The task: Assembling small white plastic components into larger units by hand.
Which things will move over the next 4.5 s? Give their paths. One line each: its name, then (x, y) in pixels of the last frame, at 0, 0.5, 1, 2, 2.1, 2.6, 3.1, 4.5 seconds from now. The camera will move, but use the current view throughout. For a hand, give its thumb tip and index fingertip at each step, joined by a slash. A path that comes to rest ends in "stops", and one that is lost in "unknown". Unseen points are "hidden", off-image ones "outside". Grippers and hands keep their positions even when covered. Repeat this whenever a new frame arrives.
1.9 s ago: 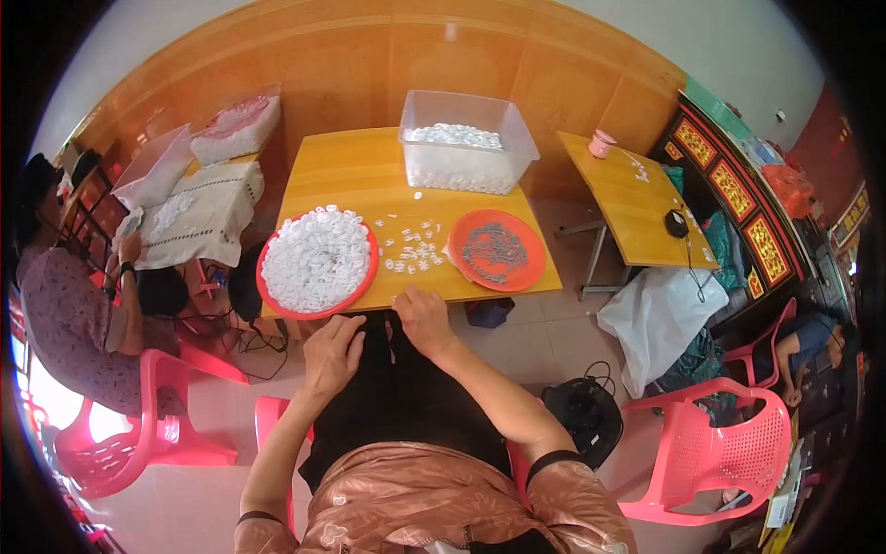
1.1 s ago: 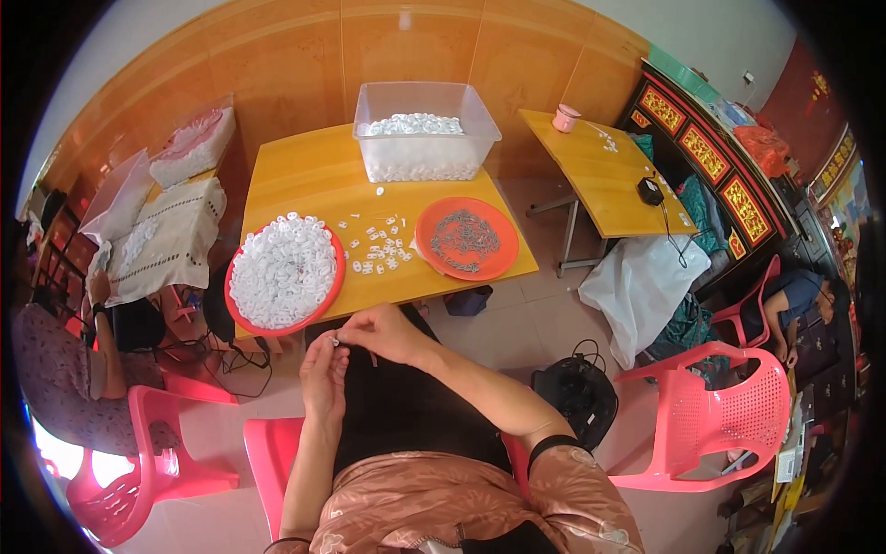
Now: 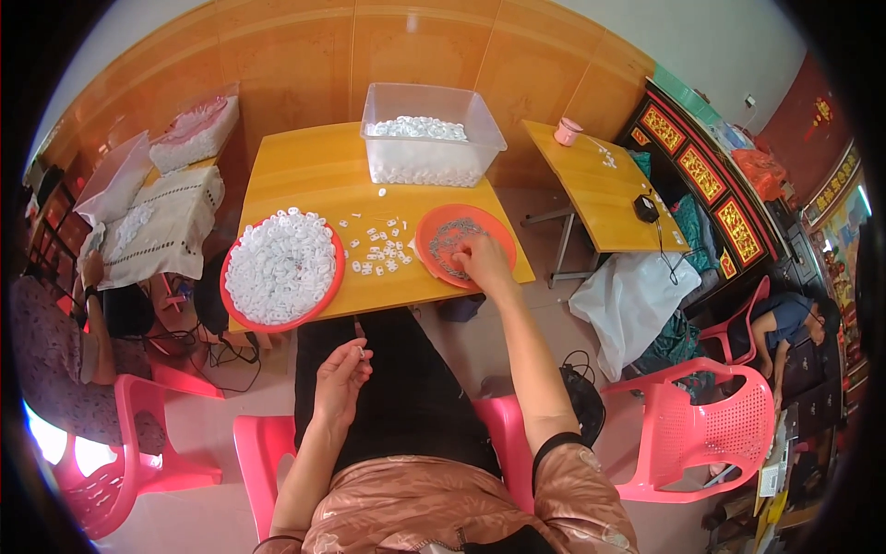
small white plastic insert: (360, 352) (362, 353) (362, 353) (381, 348) (379, 347) (374, 349) (369, 352) (309, 342)
left hand: (358, 349)/(366, 341) (360, 350)/(368, 342) (359, 350)/(367, 343) (375, 347)/(383, 338) (374, 345)/(383, 338) (364, 348)/(371, 340) (366, 350)/(374, 342) (305, 345)/(307, 331)
right hand: (463, 256)/(467, 255) (462, 252)/(465, 250) (460, 246)/(463, 245) (459, 250)/(461, 247) (458, 250)/(460, 248) (451, 245)/(458, 241) (466, 246)/(461, 240) (329, 335)/(319, 326)

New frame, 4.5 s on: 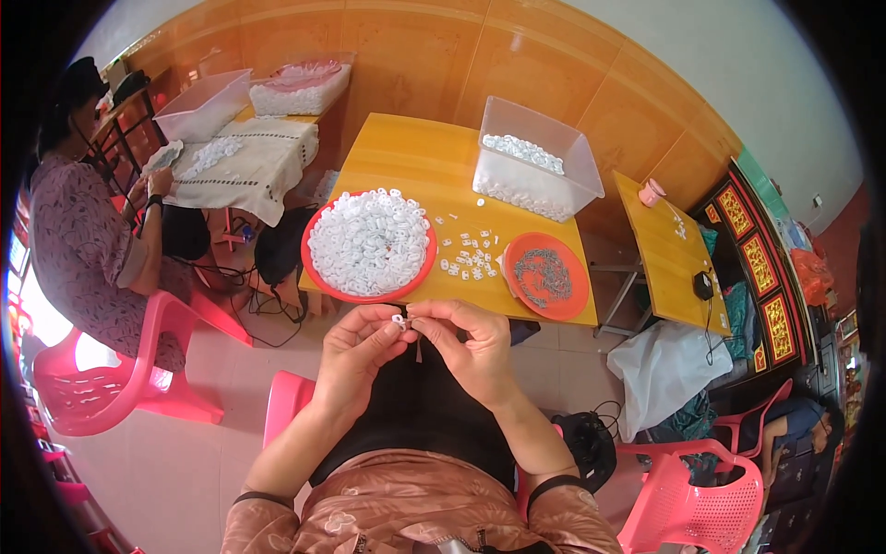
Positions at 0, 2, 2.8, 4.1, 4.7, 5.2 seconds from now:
small white plastic insert: (399, 321) (400, 326) (401, 328) (403, 334) (367, 299) (370, 298)
left hand: (394, 323)/(399, 311) (399, 329)/(399, 318) (398, 331)/(397, 321) (399, 337)/(406, 324) (363, 299)/(371, 289) (365, 297)/(372, 289)
right hand: (425, 321)/(419, 310) (424, 326)/(420, 311) (426, 325)/(427, 308) (423, 336)/(422, 331) (471, 271)/(472, 268) (445, 263)/(453, 262)

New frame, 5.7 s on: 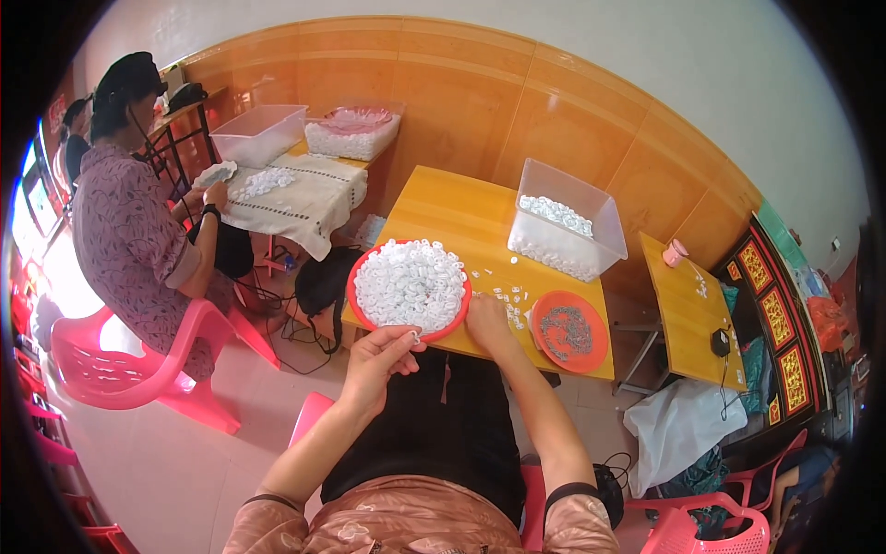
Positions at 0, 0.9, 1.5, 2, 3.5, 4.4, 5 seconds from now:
small white plastic insert: (414, 337) (434, 358) (430, 357) (439, 359) hidden hidden hidden
white oval plastic shell: hidden (448, 354) (444, 355) (444, 358) (442, 382) (439, 372) (435, 376)
left hand: (411, 337)/(419, 331) (433, 361)/(438, 353) (429, 359)/(434, 351) (435, 364)/(436, 354) (446, 393)/(462, 375) (436, 378)/(455, 363) (434, 381)/(456, 369)
right hand: (476, 307)/(478, 309) (459, 360)/(455, 344) (457, 360)/(450, 345) (455, 364)/(454, 349) (460, 384)/(482, 368) (453, 370)/(438, 385) (433, 388)/(450, 384)

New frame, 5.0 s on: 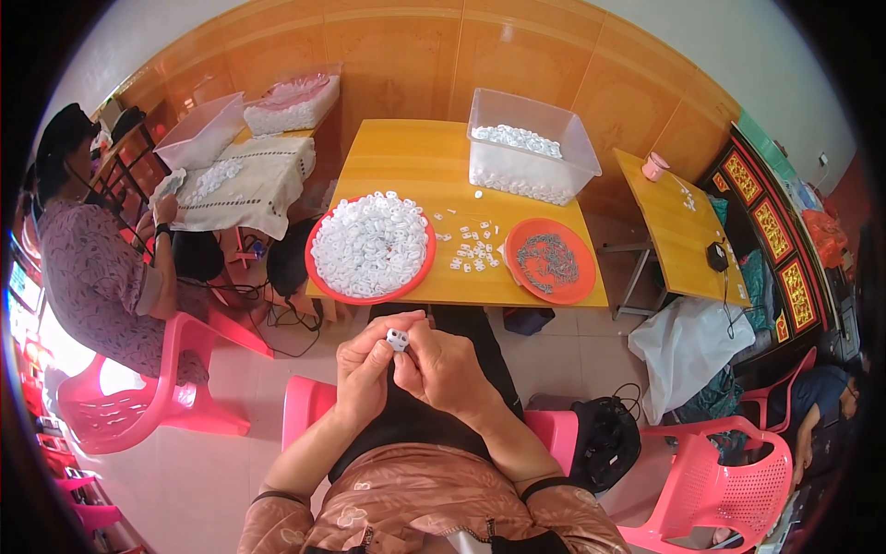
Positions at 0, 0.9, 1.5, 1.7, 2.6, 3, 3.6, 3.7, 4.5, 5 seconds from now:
left hand: (394, 346)/(419, 327) (383, 330)/(409, 310) (411, 351)/(418, 321) (412, 350)/(417, 322) (392, 315)/(400, 306) (391, 315)/(400, 309) (395, 319)/(404, 312) (395, 318)/(403, 311) (407, 319)/(414, 313) (401, 315)/(410, 310)
right hand: (398, 352)/(416, 344) (399, 343)/(401, 330) (422, 328)/(393, 343) (422, 330)/(392, 343) (517, 193)/(510, 207) (476, 270)/(479, 264) (444, 303)/(455, 282) (443, 306)/(453, 293) (418, 321)/(416, 310) (553, 258)/(557, 260)

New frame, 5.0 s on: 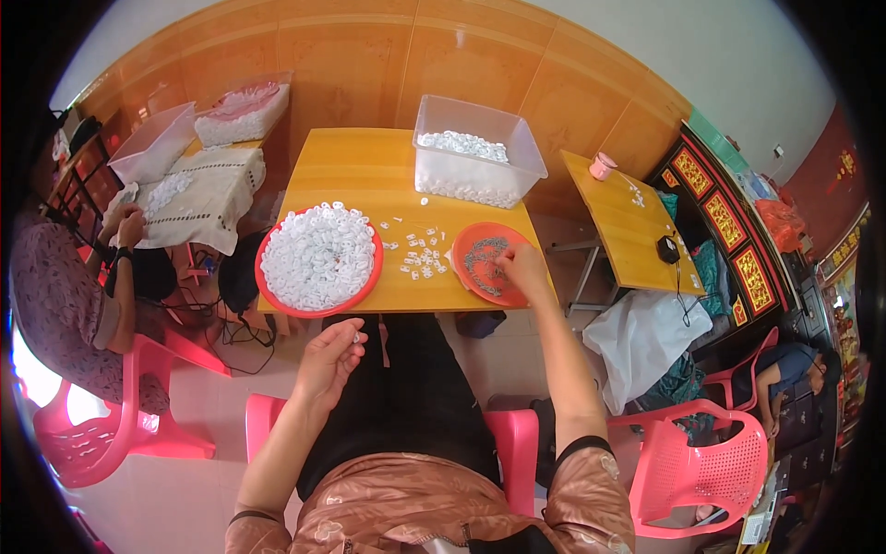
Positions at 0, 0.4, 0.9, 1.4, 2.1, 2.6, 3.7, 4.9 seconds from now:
left hand: (351, 327)/(359, 321) (353, 333)/(359, 320) (352, 333)/(358, 319) (352, 333)/(358, 320) (354, 332)/(357, 317) (342, 333)/(341, 318) (344, 333)/(344, 320) (349, 338)/(348, 329)
right hand: (500, 261)/(504, 262) (493, 260)/(499, 260) (489, 269)/(493, 267) (489, 271)/(493, 269) (490, 265)/(494, 264) (365, 328)/(363, 323) (367, 330)/(361, 312) (362, 332)/(384, 325)

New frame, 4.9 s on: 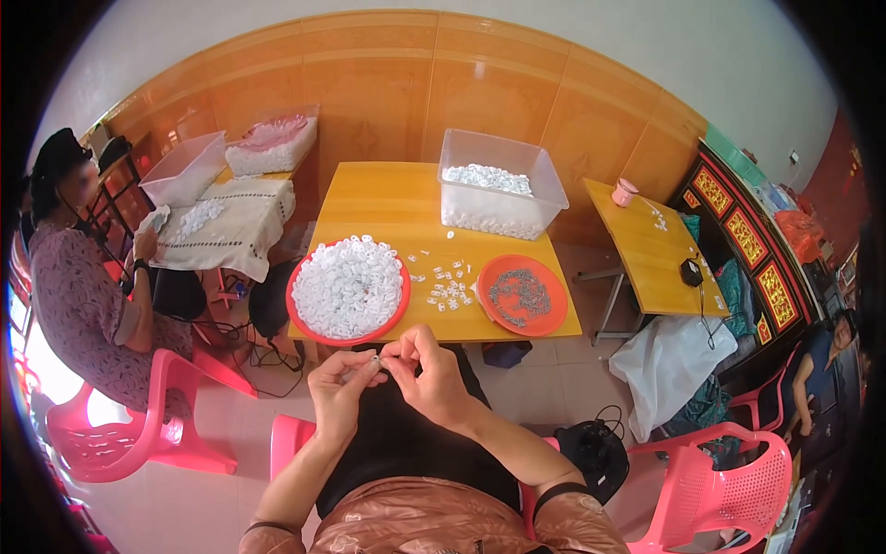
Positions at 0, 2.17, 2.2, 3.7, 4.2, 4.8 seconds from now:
small white plastic insert: (377, 360) (386, 368) (385, 370) (376, 384) (370, 362) (341, 334)
left hand: (377, 364)/(377, 356) (381, 362)/(381, 357) (382, 367)/(382, 362) (373, 382)/(375, 376) (364, 359)/(367, 353) (338, 335)/(339, 328)
right hand: (390, 359)/(411, 353) (407, 343)/(404, 353) (404, 349)/(401, 362) (400, 409)/(421, 403) (427, 340)/(428, 343) (393, 274)/(396, 269)

